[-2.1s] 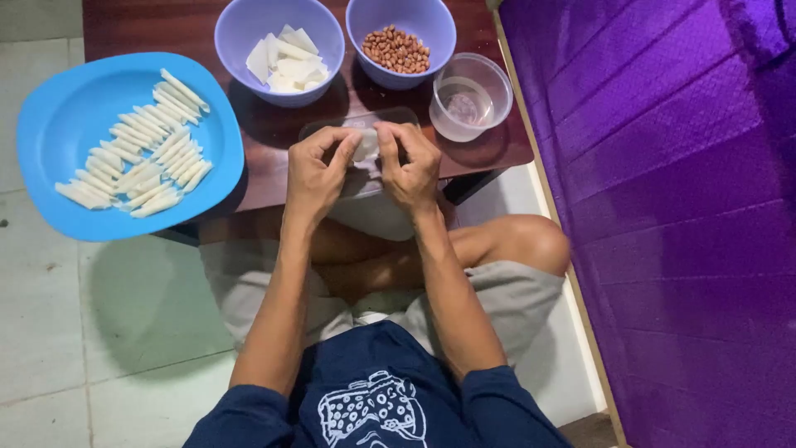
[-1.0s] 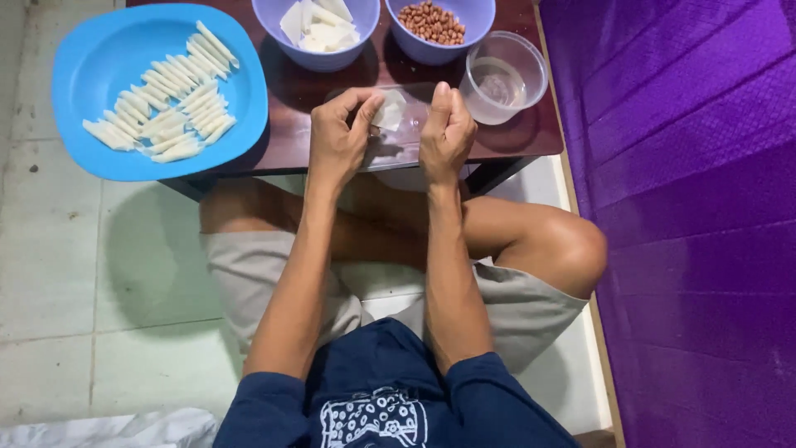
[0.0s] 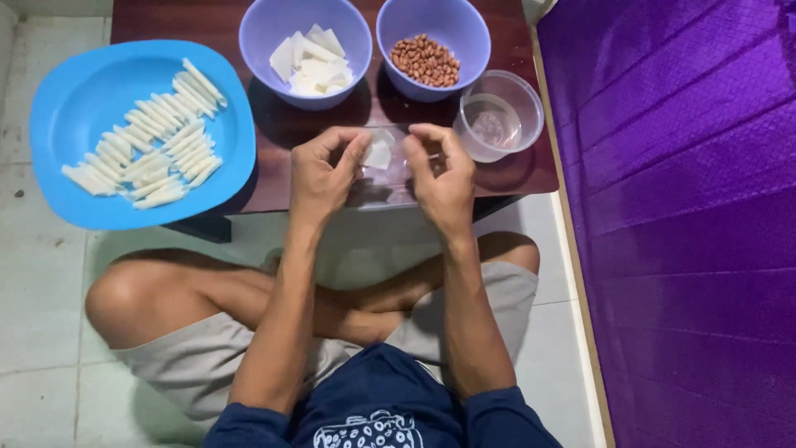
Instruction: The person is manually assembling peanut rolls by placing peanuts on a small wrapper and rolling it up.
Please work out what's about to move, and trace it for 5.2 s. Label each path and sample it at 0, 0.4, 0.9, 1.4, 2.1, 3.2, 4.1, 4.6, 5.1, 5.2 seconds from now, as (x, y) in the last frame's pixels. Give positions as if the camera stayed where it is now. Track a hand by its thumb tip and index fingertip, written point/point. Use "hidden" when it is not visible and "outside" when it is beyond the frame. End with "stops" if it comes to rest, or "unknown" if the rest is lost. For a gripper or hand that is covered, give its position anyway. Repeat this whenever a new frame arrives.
small white wrapper: (378, 151) (393, 152) (390, 145) (388, 149) (388, 155) (384, 159) (381, 172) stops
left hand: (369, 140)/(373, 141) (382, 151)/(388, 151) (378, 145)/(377, 135) (377, 143)/(372, 118) (379, 137)/(377, 115) (365, 124)/(369, 108) (367, 96)/(377, 85) (399, 27)/(419, 10) (387, 48)/(418, 27) (388, 49)/(418, 28)
right hand: (405, 142)/(410, 129) (412, 140)/(424, 121) (407, 137)/(425, 114) (406, 146)/(430, 110) (402, 145)/(424, 115) (398, 151)/(398, 120) (414, 148)/(418, 144) (423, 88)/(407, 45) (458, 59)/(445, 52) (438, 88)/(429, 71)

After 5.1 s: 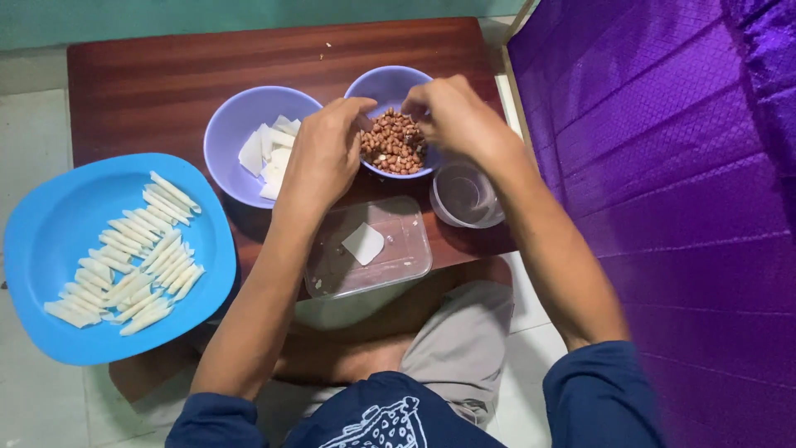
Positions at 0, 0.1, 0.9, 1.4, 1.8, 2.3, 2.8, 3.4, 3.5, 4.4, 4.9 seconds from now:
small white wrapper: (363, 244) (363, 244) (363, 244) (363, 244) (363, 244) (363, 244) (363, 244) (363, 244) (365, 229) stops
left hand: (350, 131)/(377, 108) (352, 132)/(378, 109) (359, 127)/(372, 103) (364, 132)/(372, 111) (366, 131)/(374, 111) (373, 135)/(378, 117) (368, 139)/(379, 118) (352, 246)/(356, 238) (355, 248)/(357, 241) (363, 240)/(357, 242) (361, 239)/(359, 240)
right hand: (421, 123)/(408, 118) (406, 150)/(396, 135) (409, 129)/(399, 126) (408, 135)/(398, 125) (407, 118)/(410, 118) (391, 121)/(395, 120) (406, 133)/(399, 127) (379, 235)/(374, 237) (368, 240)/(362, 243) (366, 237)/(365, 236) (366, 235)/(367, 236)

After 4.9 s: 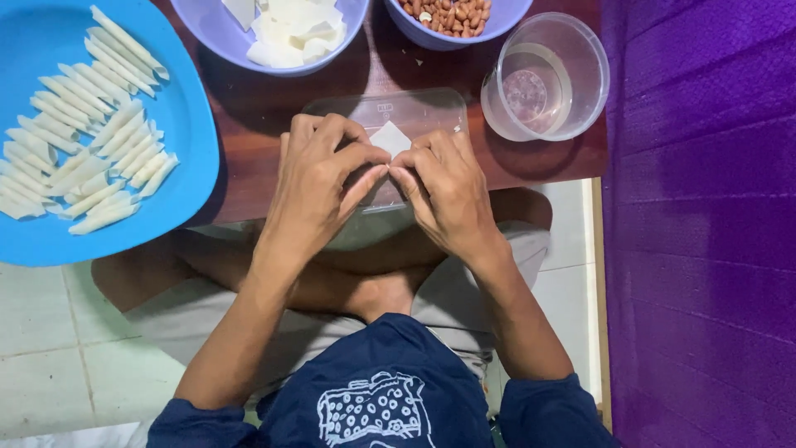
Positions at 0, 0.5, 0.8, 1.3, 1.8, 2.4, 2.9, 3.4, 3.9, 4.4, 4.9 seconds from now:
small white wrapper: (389, 142) (390, 143) (391, 143) (389, 145) (390, 145) (392, 143) (393, 149) (393, 153) (393, 149) (398, 148) (415, 152)
left hand: (385, 168)/(382, 169) (386, 162)/(376, 167) (386, 164)/(384, 158) (384, 165)/(378, 167) (378, 171)/(372, 166) (379, 166)/(378, 159) (381, 166)/(374, 162) (387, 168)/(382, 160) (388, 164)/(380, 159) (390, 163)/(387, 148) (412, 181)/(409, 151)
right hand: (392, 166)/(393, 166) (393, 171)/(388, 166) (396, 167)/(390, 160) (393, 165)/(397, 162) (395, 172)/(397, 168) (396, 166)/(394, 164) (393, 171)/(395, 166) (402, 165)/(406, 164) (396, 165)/(406, 161) (396, 163)/(396, 161) (429, 157)/(420, 152)

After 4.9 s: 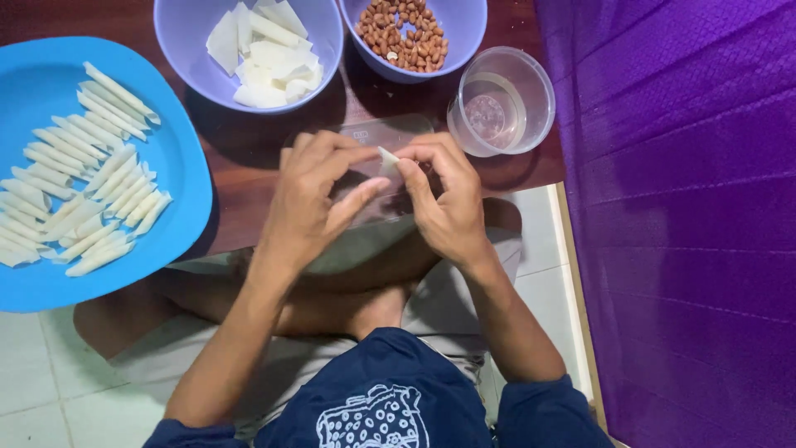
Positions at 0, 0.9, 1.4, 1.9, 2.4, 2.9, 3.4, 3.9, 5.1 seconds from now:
small white wrapper: (389, 162) (400, 178) (397, 181) (398, 186) (408, 207) (419, 180) (467, 155) (469, 156) (498, 175)
left hand: (388, 186)/(382, 159) (404, 199)/(392, 181) (399, 189)/(393, 183) (406, 197)/(396, 181) (405, 216)/(414, 198) (427, 196)/(419, 189) (466, 164)/(464, 163) (464, 167)/(468, 159) (499, 180)/(503, 171)
right hand: (401, 162)/(392, 159) (412, 181)/(401, 178) (404, 185)/(394, 182) (399, 199)/(391, 193) (407, 206)/(406, 212) (435, 208)/(425, 197) (521, 131)/(515, 151) (536, 141)/(510, 138) (538, 200)/(527, 175)

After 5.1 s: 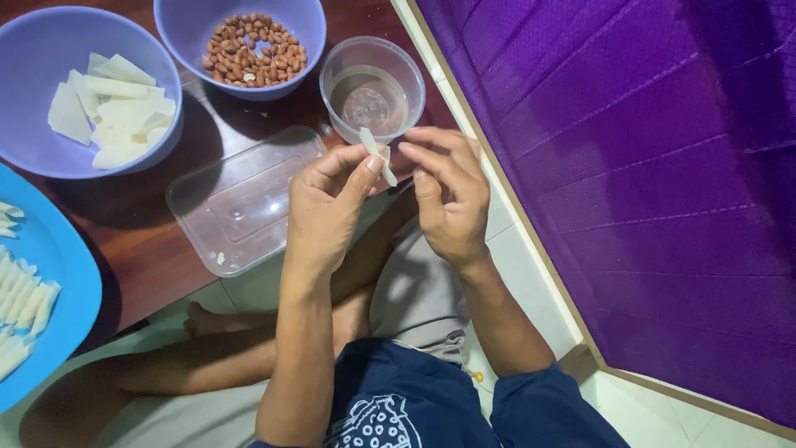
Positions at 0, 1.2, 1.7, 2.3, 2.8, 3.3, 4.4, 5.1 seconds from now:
small white wrapper: (378, 156) (379, 160) (390, 166) (394, 164) (334, 198) outside outside (14, 375)
blue plastic plate of rolls: (12, 289) (12, 289) (12, 289) (12, 289) (12, 289) (12, 289) outside outside
left hand: (379, 159)/(383, 149) (383, 173)/(382, 161) (390, 176)/(395, 164) (395, 177)/(398, 163) (335, 209)/(333, 191) outside outside outside
right hand: (418, 165)/(397, 146) (397, 181)/(389, 163) (394, 175)/(398, 169) (396, 175)/(400, 163) (343, 203)/(346, 197) (27, 350)/(14, 356) (26, 395)/(15, 394) (44, 378)/(42, 368)

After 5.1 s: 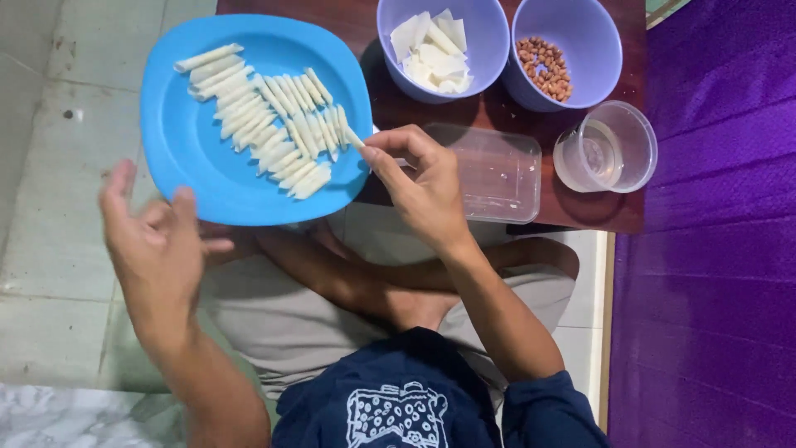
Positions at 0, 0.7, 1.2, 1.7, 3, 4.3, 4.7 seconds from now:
small white wrapper: (356, 139) (367, 137) (289, 192) (288, 183) (301, 181) (260, 173) (260, 173)
blue plastic plate of rolls: (256, 119) (298, 132) (306, 140) stops
left hand: (184, 196)/(124, 165) (258, 230)/(207, 195) (212, 241)/(137, 216) (208, 229)/(133, 199) (235, 222)/(167, 176) (411, 235)/(395, 162) (361, 218)/(343, 158)
right hand: (368, 156)/(365, 150) (384, 164)/(382, 156) (279, 209)/(279, 211) (278, 200)/(280, 198) (302, 206)/(296, 189) (439, 197)/(439, 175) (354, 188)/(358, 150)

